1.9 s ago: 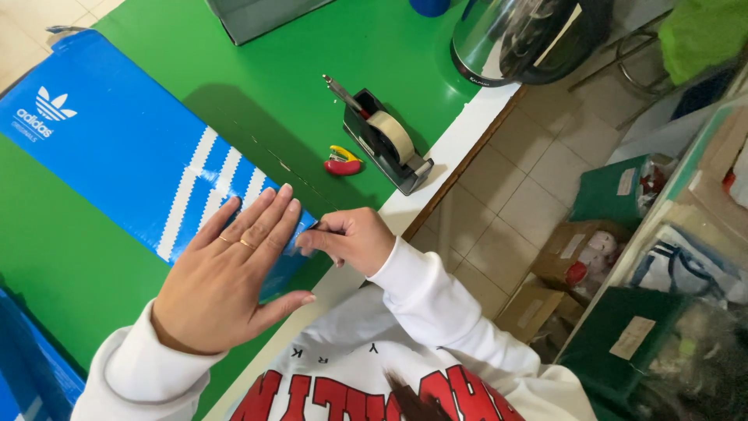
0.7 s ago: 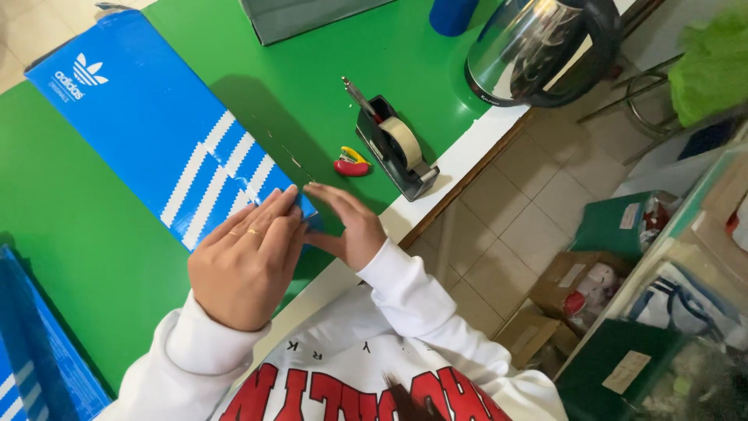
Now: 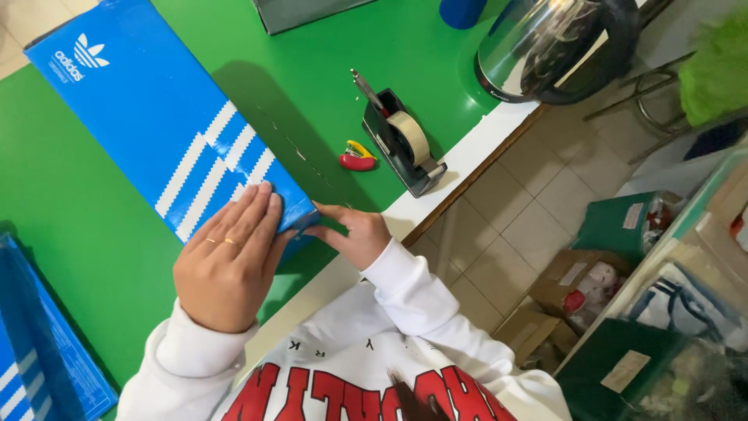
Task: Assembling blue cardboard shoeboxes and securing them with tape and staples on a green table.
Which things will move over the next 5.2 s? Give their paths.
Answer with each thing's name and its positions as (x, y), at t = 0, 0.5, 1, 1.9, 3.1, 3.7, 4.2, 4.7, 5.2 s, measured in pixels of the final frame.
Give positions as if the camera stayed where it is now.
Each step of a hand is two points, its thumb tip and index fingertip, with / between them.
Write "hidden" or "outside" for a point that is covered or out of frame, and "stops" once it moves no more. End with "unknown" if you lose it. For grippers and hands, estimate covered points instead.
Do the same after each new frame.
blue Adidas shoebox: (167, 123) (164, 125) (172, 126) (176, 124) (168, 137) (95, 95) (146, 128) (154, 150) (168, 139)
left hand: (286, 225)/(272, 194) (281, 230)/(274, 225) (269, 254)/(250, 233) (272, 234)/(273, 231) (276, 241)/(267, 242) (210, 255)/(101, 200) (205, 299)/(61, 263) (276, 273)/(237, 228) (256, 284)/(268, 130)
right hand: (312, 230)/(314, 202) (313, 230)/(317, 208) (323, 223)/(326, 182) (464, 186)/(464, 176) (310, 222)/(308, 211) (301, 232)/(285, 147) (287, 243)/(308, 123) (309, 221)/(300, 133) (323, 195)/(314, 139)

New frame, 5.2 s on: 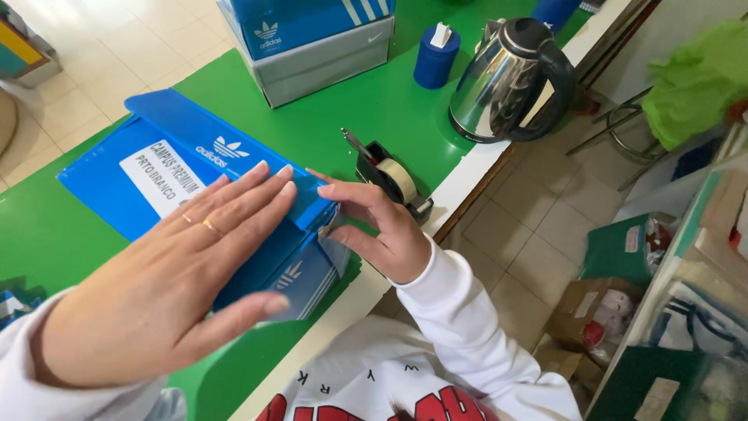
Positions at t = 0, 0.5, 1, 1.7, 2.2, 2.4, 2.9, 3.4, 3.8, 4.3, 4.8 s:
blue Adidas shoebox: (210, 205) (202, 206) (196, 194) (189, 192) (189, 182) (198, 184) (219, 190) (215, 205) (219, 200) (230, 193) (240, 182)
strip of clear tape: hidden hidden hidden hidden hidden hidden hidden hidden hidden (409, 212) (424, 217)
left hand: (284, 310)/(286, 187) (271, 218)/(307, 161) (298, 249)/(313, 161) (309, 239)/(309, 200) (282, 225)/(275, 205) (278, 235)/(267, 219) (279, 235)/(273, 229) (274, 253)/(271, 245) (276, 252)/(270, 241) (280, 249)/(274, 238) (292, 239)/(287, 227)
right hand: (331, 238)/(319, 193) (316, 253)/(328, 229) (317, 246)/(318, 218) (330, 247)/(344, 190) (317, 258)/(326, 211) (313, 270)/(327, 217) (404, 231)/(434, 187) (410, 202)/(412, 198) (406, 198)/(408, 197) (424, 223)/(414, 222) (427, 222)/(425, 222)

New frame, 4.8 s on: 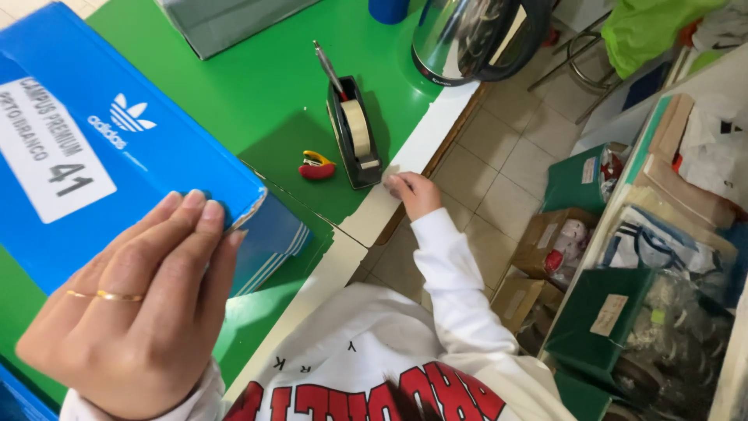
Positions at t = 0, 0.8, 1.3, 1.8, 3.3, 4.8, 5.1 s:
blue Adidas shoebox: (129, 158) (69, 204) (50, 226) (33, 231) (62, 224) (105, 360) (119, 366)
strip of clear tape: (389, 175) (225, 219) (212, 225) (207, 240) (221, 232) hidden hidden
left hand: (217, 222)/(206, 209) (177, 243)/(161, 235) (149, 259)/(132, 257) (153, 267)/(135, 266) (171, 270)/(142, 252) outside/(191, 340) outside/(151, 396)
right hand: (393, 180)/(391, 180) (241, 221)/(238, 226) (219, 224)/(227, 228) (215, 239)/(228, 242) (249, 223)/(239, 221) (311, 308)/(340, 185) (286, 319)/(284, 228)

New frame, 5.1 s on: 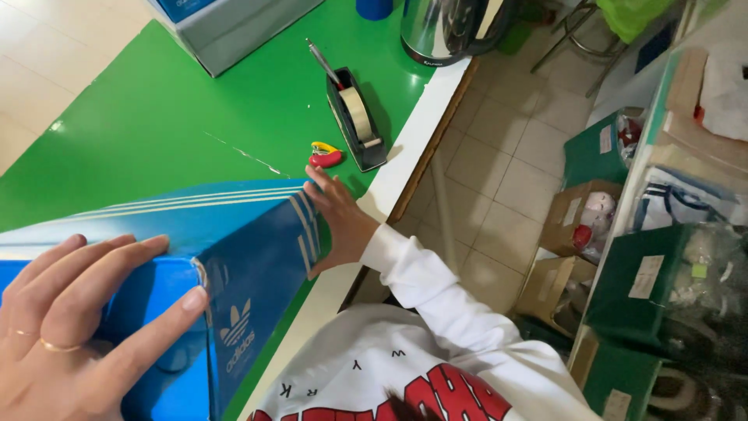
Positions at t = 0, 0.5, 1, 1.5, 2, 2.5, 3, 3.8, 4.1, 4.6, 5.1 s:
blue Adidas shoebox: (169, 298) (165, 290) (162, 237) (159, 214) (156, 212) (137, 216) (125, 224) (127, 221) (124, 220) (127, 224) (120, 223)
strip of clear tape: hidden hidden hidden hidden (382, 162) (346, 206) (288, 170) (287, 174) (287, 173) (272, 180) (259, 184)
left hand: (176, 344)/(205, 292) (200, 362)/(210, 219) (213, 308)/(226, 144) (228, 289)/(237, 133) (226, 288)/(237, 129) (235, 296)/(244, 136) (232, 294)/(238, 141) (231, 296)/(237, 141) (230, 296)/(234, 138) (227, 295)/(225, 134) (228, 298)/(225, 134)
right hand: (312, 280)/(305, 186) (342, 183)/(353, 134) (372, 140)/(372, 144) (389, 144)/(383, 146) (395, 169)/(387, 168) (359, 195)/(356, 208) (303, 166)/(305, 184) (288, 167)/(305, 202) (286, 170)/(310, 198) (288, 192)/(282, 177) (279, 202)/(250, 195)

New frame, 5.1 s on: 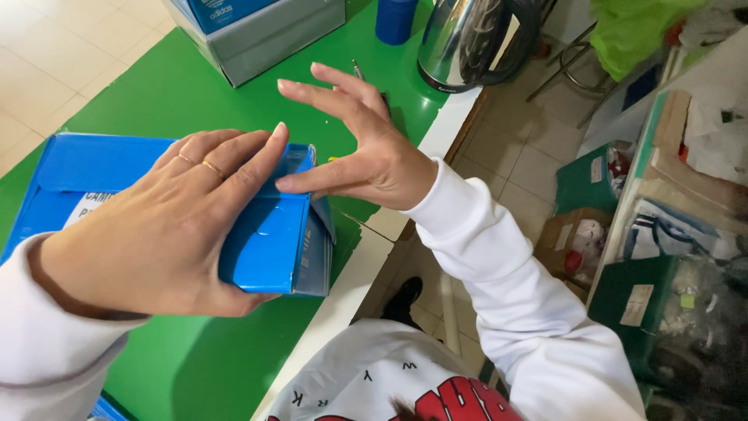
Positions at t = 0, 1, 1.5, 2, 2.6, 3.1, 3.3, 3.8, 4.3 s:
blue Adidas shoebox: (175, 214) (192, 218) (185, 223) (186, 222) (176, 228) stops
strip of clear tape: hidden hidden hidden (379, 173) (345, 219) (320, 172) (302, 162) stops
left hand: (262, 291)/(276, 136) (256, 295)/(275, 137) (256, 301)/(276, 141) (255, 300)/(271, 142) (261, 304)/(278, 146) (260, 300)/(273, 143) (256, 296)/(271, 132) (259, 296)/(299, 163) (256, 297)/(294, 164)
right hand: (310, 203)/(288, 194) (400, 161)/(400, 166) (379, 166)/(385, 165) (389, 179)/(378, 178) (356, 212)/(349, 222) (331, 164)/(329, 187) (310, 161)/(320, 184) (308, 160)/(321, 187) (310, 164)/(329, 197)

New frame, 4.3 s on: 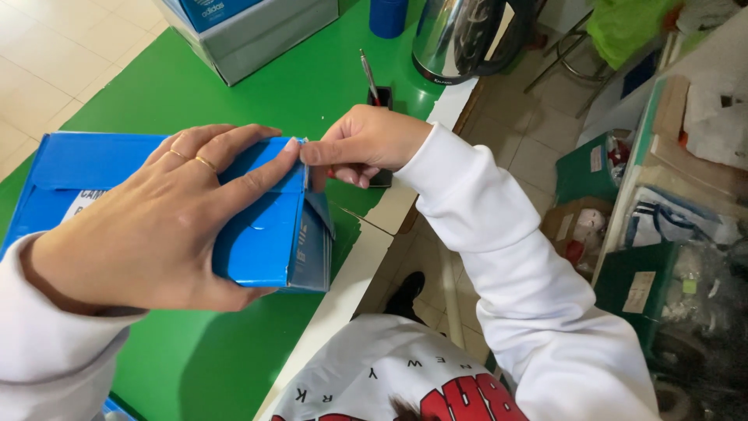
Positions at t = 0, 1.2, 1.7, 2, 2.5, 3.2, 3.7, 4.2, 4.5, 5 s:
strip of clear tape: (300, 153) (297, 161) (294, 167) hidden hidden hidden hidden hidden hidden hidden
strip of clear tape: hidden hidden hidden hidden hidden hidden hidden hidden (371, 174) (338, 212)
left hand: (256, 284)/(289, 149) (256, 283)/(275, 137) (252, 292)/(279, 152) (259, 287)/(265, 123) (261, 287)/(264, 128) (258, 284)/(266, 123) (262, 285)/(276, 126) (255, 288)/(270, 127) (255, 288)/(269, 126) (256, 293)/(272, 133)
right hand: (305, 152)/(325, 186) (304, 170)/(304, 189) (304, 181)/(321, 206) (318, 140)/(346, 160) (290, 175)/(325, 163) (398, 125)/(403, 133) (375, 157)/(377, 160) (378, 164)/(374, 162) (378, 183)/(373, 180) (351, 196)/(346, 206)

